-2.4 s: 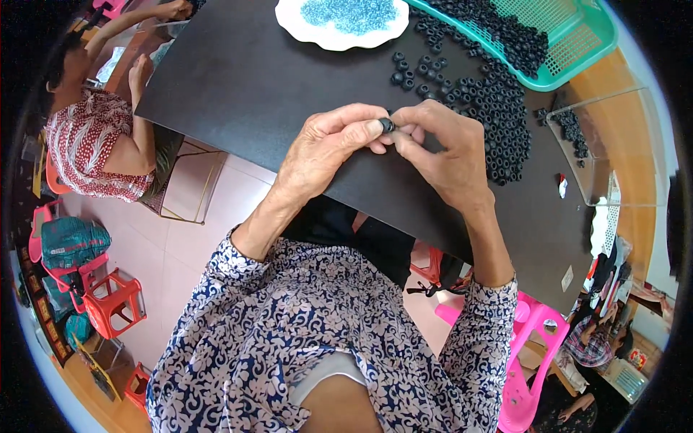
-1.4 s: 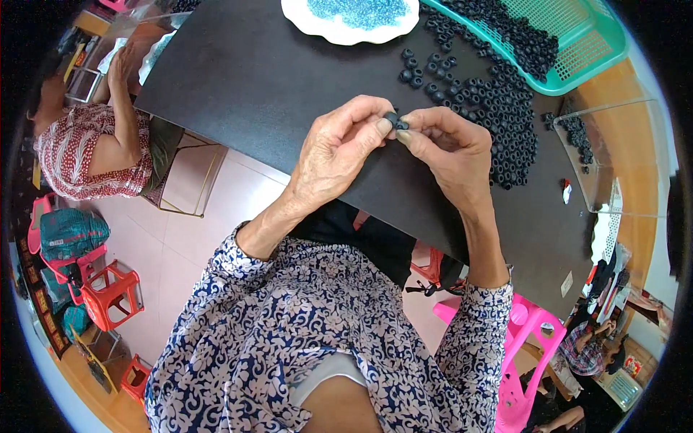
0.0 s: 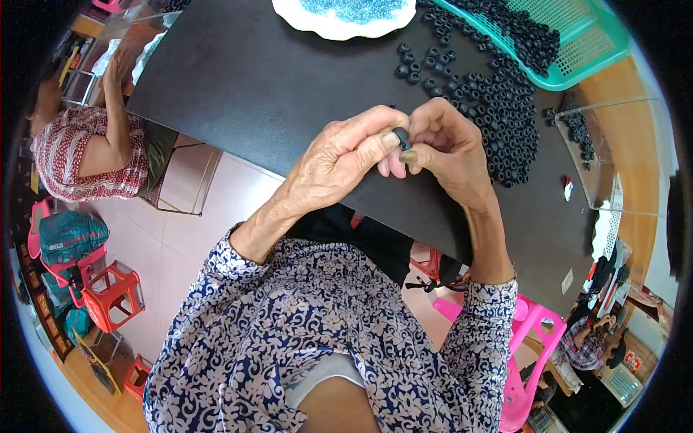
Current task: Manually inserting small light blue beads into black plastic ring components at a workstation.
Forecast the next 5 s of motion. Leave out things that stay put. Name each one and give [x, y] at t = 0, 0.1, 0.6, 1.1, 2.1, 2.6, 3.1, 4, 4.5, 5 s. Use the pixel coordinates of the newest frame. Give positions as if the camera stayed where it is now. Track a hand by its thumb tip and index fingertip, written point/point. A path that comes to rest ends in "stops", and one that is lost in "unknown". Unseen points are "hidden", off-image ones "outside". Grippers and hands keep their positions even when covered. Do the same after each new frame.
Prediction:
black plastic ring: [401, 137] [400, 137] [398, 133] [431, 132] hidden hidden hidden hidden hidden hidden
handful of black plastic rings: hidden hidden hidden outside outside outside [476, 1] [476, 14] [471, 17] [464, 30]
left hand: [397, 135]/[409, 138] [397, 134]/[409, 137] [392, 131]/[407, 137] [381, 126]/[393, 131] [385, 144]/[395, 147] [389, 159]/[399, 156] [386, 163]/[397, 157] [388, 161]/[398, 155] stops
right hand: [404, 155]/[412, 134] [404, 154]/[413, 135] [401, 150]/[412, 127] [436, 144]/[443, 127] [523, 31]/[515, 20] [509, 21]/[497, 5] [503, 16]/outside [498, 23]/[482, 6] [500, 30]/[481, 10] [498, 33]/[475, 18]

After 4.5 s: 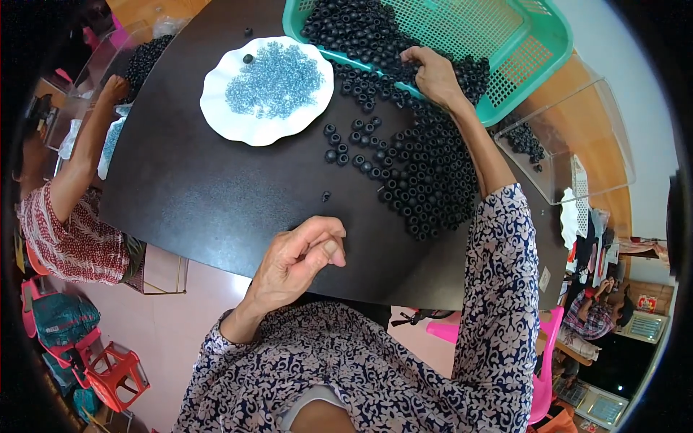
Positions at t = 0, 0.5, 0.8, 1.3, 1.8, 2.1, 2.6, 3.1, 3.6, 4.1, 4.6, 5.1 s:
black plastic ring: hidden hidden hidden hidden hidden hidden hidden [354, 182] [325, 208] [325, 219] [331, 227] [328, 228]
handful of black plastic rings: [394, 65] [387, 87] [379, 110] [365, 141] stops
right hand: [425, 67]/[404, 51] [422, 75]/[397, 66] [411, 93]/[388, 85] [417, 114]/[407, 105] [433, 135]/[420, 136] [423, 136]/[414, 126] [412, 141]/[406, 125] [368, 188]/[360, 169] [336, 212]/[324, 198] [338, 223]/[328, 207] [297, 93]/[287, 88] [372, 83]/[369, 76]

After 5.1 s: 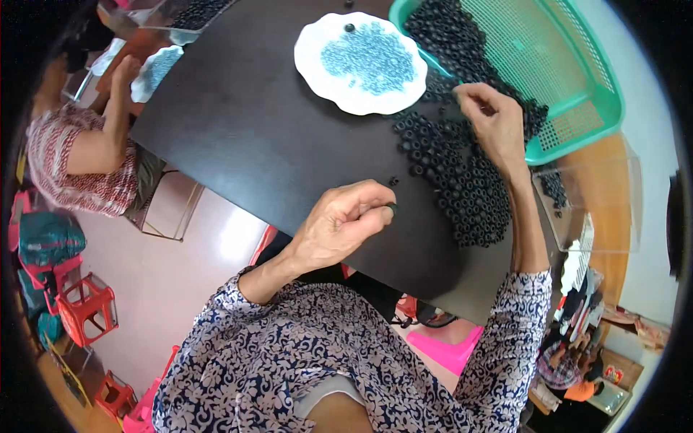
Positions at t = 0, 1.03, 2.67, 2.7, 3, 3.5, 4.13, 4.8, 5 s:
black plastic ring: [391, 208] [396, 219] [384, 187] [384, 188] [384, 187] [385, 185] [391, 193] [386, 198] [387, 199]
left hand: [382, 215]/[389, 211] [391, 228]/[391, 214] [380, 189]/[386, 184] [381, 191]/[387, 185] [380, 190]/[385, 185] [377, 185]/[387, 183] [385, 191]/[396, 190] [381, 195]/[389, 198] [382, 196]/[390, 199]
right hand: [461, 94]/[458, 88] [371, 72]/[372, 65] [405, 201]/[406, 188] [405, 201]/[406, 188] [403, 199]/[402, 187] [398, 199]/[401, 189] [400, 202]/[401, 192] [464, 147]/[463, 133] [464, 147]/[463, 133]

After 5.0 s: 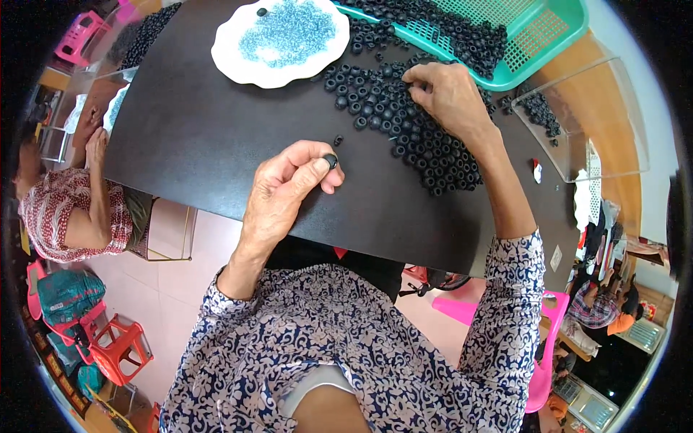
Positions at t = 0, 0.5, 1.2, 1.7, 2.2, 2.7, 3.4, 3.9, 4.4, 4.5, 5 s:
black plastic ring: [330, 161] [329, 150] [329, 153] [329, 162] [333, 178] [336, 194] [337, 169] [333, 163] hidden hidden hidden
small black plastic insert: hidden [361, 134] [342, 159] [339, 166] [341, 185] [343, 199] hidden hidden hidden hidden hidden
left hand: [323, 160]/[336, 160] [318, 151]/[333, 145] [319, 156]/[334, 149] [324, 165]/[335, 157] [328, 182]/[343, 177] [332, 195]/[347, 183] [329, 169]/[347, 172] [330, 163]/[346, 159] [330, 166]/[343, 168] [334, 169]/[346, 169] [336, 175]/[347, 172]
right hand: [418, 88]/[412, 74] [371, 140]/[359, 125] [350, 168]/[348, 152] [347, 177]/[343, 162] [343, 198]/[337, 168] [343, 212]/[338, 186] [348, 180]/[338, 152] [342, 173]/[331, 157] [493, 140]/[492, 129] [533, 127]/[531, 121] [444, 85]/[440, 79]

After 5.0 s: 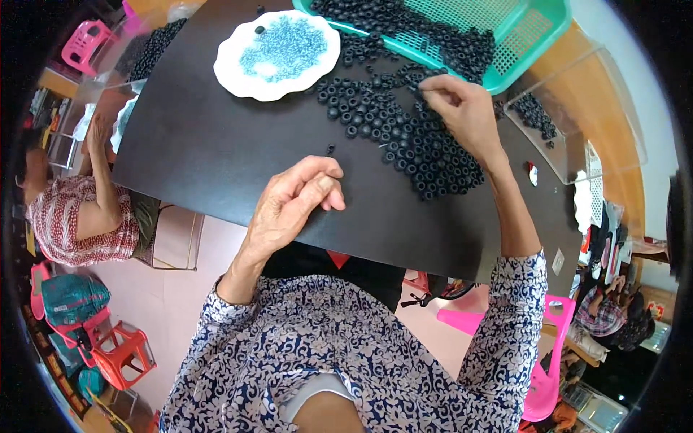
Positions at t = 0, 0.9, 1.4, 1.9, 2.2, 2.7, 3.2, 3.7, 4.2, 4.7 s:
black plastic ring: hidden hidden hidden hidden hidden hidden [366, 174] [339, 163] [335, 169] [335, 180]
left hand: [328, 179]/[339, 177] [330, 178]/[341, 177] [324, 155]/[325, 144] [310, 165]/[314, 157] [313, 154]/[323, 150] [304, 161]/[313, 156] [325, 173]/[332, 166] [336, 174]/[339, 154] [332, 181]/[335, 160] [326, 187]/[336, 175]
right hand: [432, 93]/[428, 87] [407, 93]/[407, 83] [369, 160]/[370, 150] [362, 137]/[355, 121] [354, 139]/[345, 131] [373, 179]/[362, 155] [372, 182]/[364, 163] [356, 180]/[343, 151] [354, 178]/[337, 156] [347, 192]/[330, 169]

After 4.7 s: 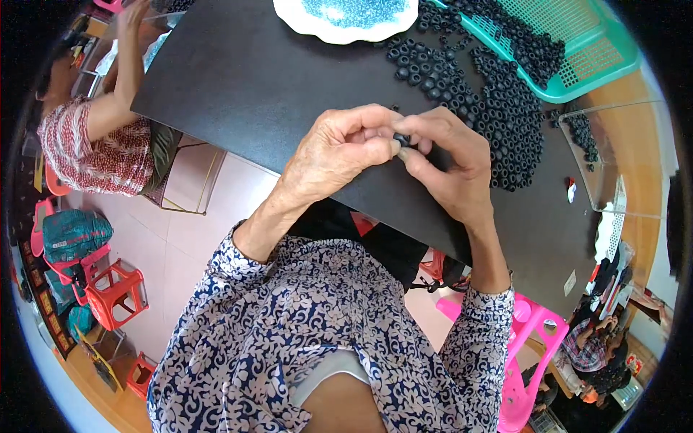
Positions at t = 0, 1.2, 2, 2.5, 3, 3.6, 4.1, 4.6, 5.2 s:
black plastic ring: [402, 140] [389, 134] [373, 104] [389, 125] [393, 122] [362, 97] [375, 105] [389, 118] [393, 120]
light blue bead: hidden hidden [401, 105] [397, 127] [397, 123] hidden hidden hidden hidden
small black plastic insert: hidden hidden hidden hidden hidden hidden [439, 132] [417, 123] [409, 130]
left hand: [391, 144]/[404, 135] [384, 142]/[384, 136] [364, 102]/[378, 103] [383, 122]/[390, 124] [383, 118]/[396, 120] [349, 95]/[369, 93] [365, 102]/[382, 103] [383, 114]/[391, 119] [389, 119]/[397, 119]
right hand: [410, 155]/[402, 127] [359, 12]/[355, 5] [408, 115]/[410, 101] [402, 137]/[403, 126] [442, 110]/[436, 106] [454, 114]/[453, 104] [447, 140]/[449, 127] [420, 135]/[425, 121] [411, 145]/[419, 127]

